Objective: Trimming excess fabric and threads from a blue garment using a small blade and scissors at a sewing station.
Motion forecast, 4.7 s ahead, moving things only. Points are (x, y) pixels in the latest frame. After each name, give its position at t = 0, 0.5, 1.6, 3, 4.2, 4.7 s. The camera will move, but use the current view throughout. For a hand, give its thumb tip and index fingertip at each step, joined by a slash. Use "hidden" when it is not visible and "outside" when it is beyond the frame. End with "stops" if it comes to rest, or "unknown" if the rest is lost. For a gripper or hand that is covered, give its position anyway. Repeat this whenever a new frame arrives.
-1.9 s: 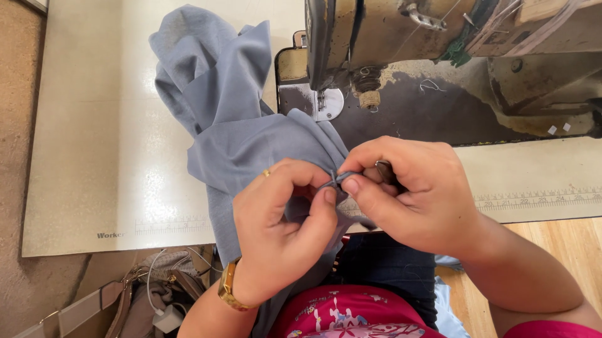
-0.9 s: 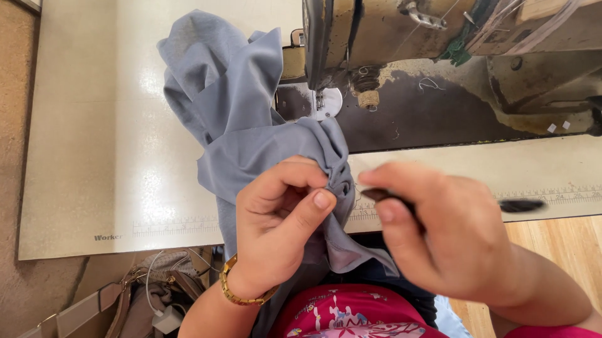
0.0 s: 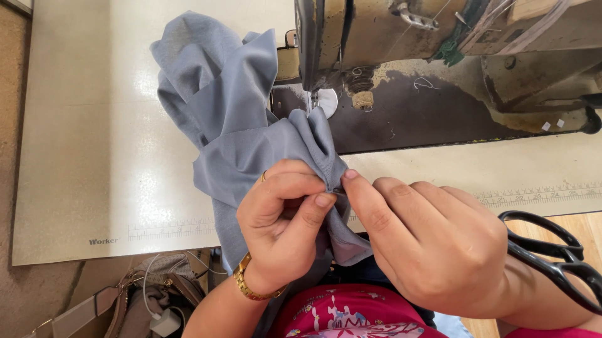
blue-grey garment: (248, 139) (248, 139) (244, 141) (247, 142) (240, 124) (237, 131)
black-handled tailor's scissors: (489, 235) (488, 236) (440, 150) (420, 177) (448, 122) (443, 125)
left hand: (326, 191)/(323, 192) (330, 191)/(324, 193) (321, 201)/(312, 213) (326, 204)/(327, 201) (338, 166)/(329, 167) (340, 178)/(334, 177)
right hand: (381, 208)/(349, 172) (369, 206)/(351, 173) (342, 179)/(340, 185) (354, 199)/(337, 171) (367, 148)/(367, 157) (345, 185)/(359, 173)

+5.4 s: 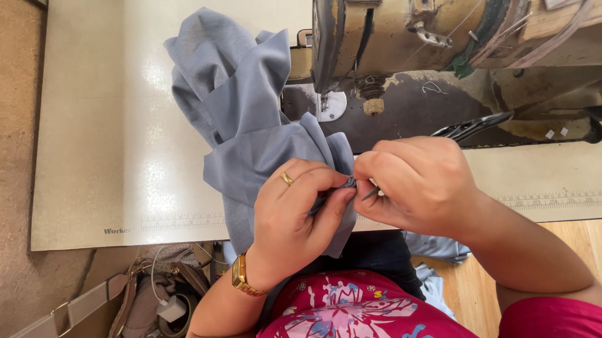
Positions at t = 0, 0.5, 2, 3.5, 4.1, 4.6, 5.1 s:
blue-grey garment: (254, 137) (256, 138) (256, 142) (275, 134) (251, 158) (274, 135) (269, 137)
black-handled tailor's scissors: (442, 143) (446, 145) (405, 185) (438, 167) (387, 172) (483, 191) (497, 197)
left hand: (346, 185)/(343, 186) (351, 188)/(347, 189) (336, 183)/(344, 187) (363, 186)/(362, 187) (109, 152)/(125, 139) (322, 185)/(325, 176) (322, 182)/(327, 174)
right hand: (367, 169)/(370, 180) (371, 173)/(373, 178) (367, 176)/(361, 180) (398, 159)/(392, 168) (393, 166)/(369, 159) (385, 184)/(366, 175) (393, 181)/(368, 163)

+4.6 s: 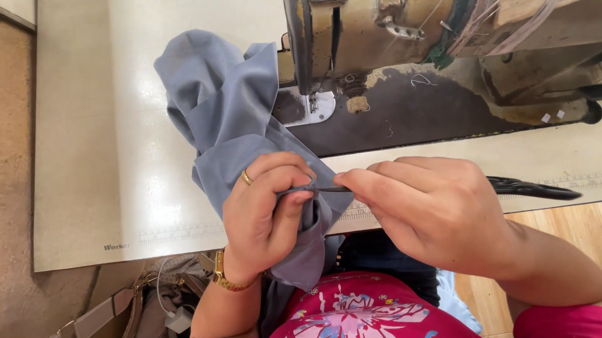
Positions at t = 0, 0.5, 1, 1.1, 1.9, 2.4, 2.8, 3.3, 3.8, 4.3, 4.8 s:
black-handled tailor's scissors: (461, 188) (475, 193) (483, 199) (484, 198) (382, 188) (387, 188) (379, 183) (458, 214) (463, 207) (459, 196) (459, 192)
left hand: (299, 192)/(305, 182) (301, 189)/(307, 181) (301, 187)/(304, 179) (302, 186)/(305, 179) (318, 203)/(325, 204) (333, 201)/(332, 208) (328, 194)/(329, 192) (326, 177)/(330, 178) (332, 179)/(330, 183) (333, 173)/(331, 180) (330, 171)/(328, 177)
right hand: (365, 187)/(345, 179) (372, 183)/(346, 167) (364, 177)/(350, 164) (350, 183)/(349, 163) (346, 195)/(348, 189) (352, 189)/(351, 195) (356, 172)/(342, 172) (386, 182)/(347, 159) (384, 179)/(348, 157) (371, 173)/(346, 147) (370, 172)/(345, 147)

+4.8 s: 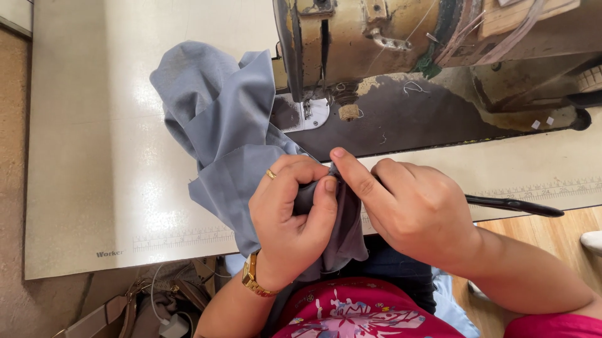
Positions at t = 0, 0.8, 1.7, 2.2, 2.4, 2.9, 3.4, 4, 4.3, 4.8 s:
blue-grey garment: (240, 153) (240, 155) (241, 156) (241, 157) (241, 158) (251, 160) stops
black-handled tailor's scissors: (451, 197) (468, 206) (460, 202) (410, 183) (388, 196) (430, 178) (450, 173) (457, 162) (442, 163) (451, 162)
left hand: (324, 177)/(323, 183) (331, 177)/(330, 175) (334, 176)/(335, 178) (341, 192)/(337, 201) (344, 210)/(347, 212) (330, 209)/(323, 194) (330, 183)/(321, 169) (337, 191)/(329, 179) (345, 194)/(335, 179) (350, 195)/(339, 182)
right hand: (365, 177)/(340, 152) (373, 180)/(343, 157) (371, 178)/(349, 156) (358, 187)/(358, 187) (364, 196)/(363, 208) (401, 164)/(401, 162) (383, 171)/(371, 162) (405, 167)/(387, 164) (377, 178)/(363, 181) (385, 176)/(377, 181)

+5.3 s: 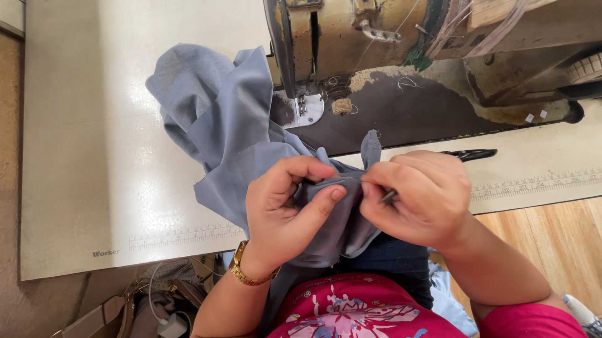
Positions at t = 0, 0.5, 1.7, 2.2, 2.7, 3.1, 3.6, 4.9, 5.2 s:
blue-grey garment: (246, 154) (247, 155) (254, 163) (173, 143) (183, 129) (190, 119) (182, 136) (191, 152) (195, 148)
black-handled tailor's scissors: (442, 164) (452, 169) (481, 160) (451, 158) (457, 160) (452, 158) (444, 149) stops
left hand: (338, 189)/(326, 175) (334, 188)/(323, 175) (324, 256)/(322, 227) (175, 188)/(158, 176) unknown
right hand: (376, 173)/(371, 179) (395, 170)/(387, 177) (406, 132)/(422, 134) (399, 138)/(401, 126) (403, 141)/(403, 133) (404, 144)/(403, 136) (379, 166)/(376, 157) (254, 226)/(272, 202) (268, 196)/(269, 196)

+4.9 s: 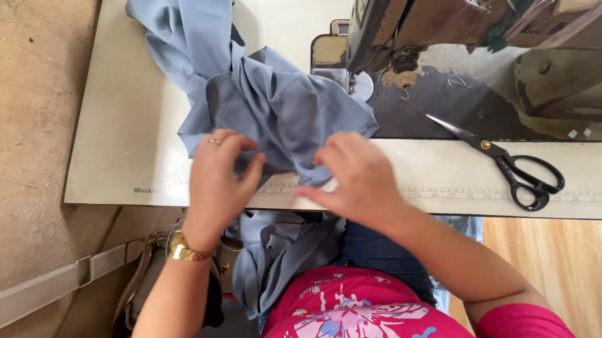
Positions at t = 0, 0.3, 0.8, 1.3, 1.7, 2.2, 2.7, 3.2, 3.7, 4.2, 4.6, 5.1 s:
blue-grey garment: (252, 103) (256, 100) (252, 100) (269, 131) (277, 131) (263, 116) (270, 119) (268, 129) (266, 128) (265, 127) (268, 124) (275, 126)
left hand: (261, 156)/(254, 147) (304, 167)/(285, 152) (291, 156)/(285, 155) (179, 37)/(184, 51) (241, 77)/(237, 74) (338, 130)/(331, 131) (336, 151)/(333, 146) (327, 158)/(324, 154) (328, 157)/(326, 154) (327, 157)/(326, 154) (347, 139)/(345, 136) (349, 128)/(347, 127)
right hand: (300, 181)/(321, 161) (316, 158)/(316, 158) (327, 168)/(348, 177) (434, 177)/(440, 190) (417, 152)/(425, 165) (344, 139)/(348, 130) (350, 146)/(351, 144) (347, 155)/(348, 158) (346, 155)/(347, 157) (346, 156)/(346, 157) (353, 145)/(354, 138) (391, 126)/(379, 114)

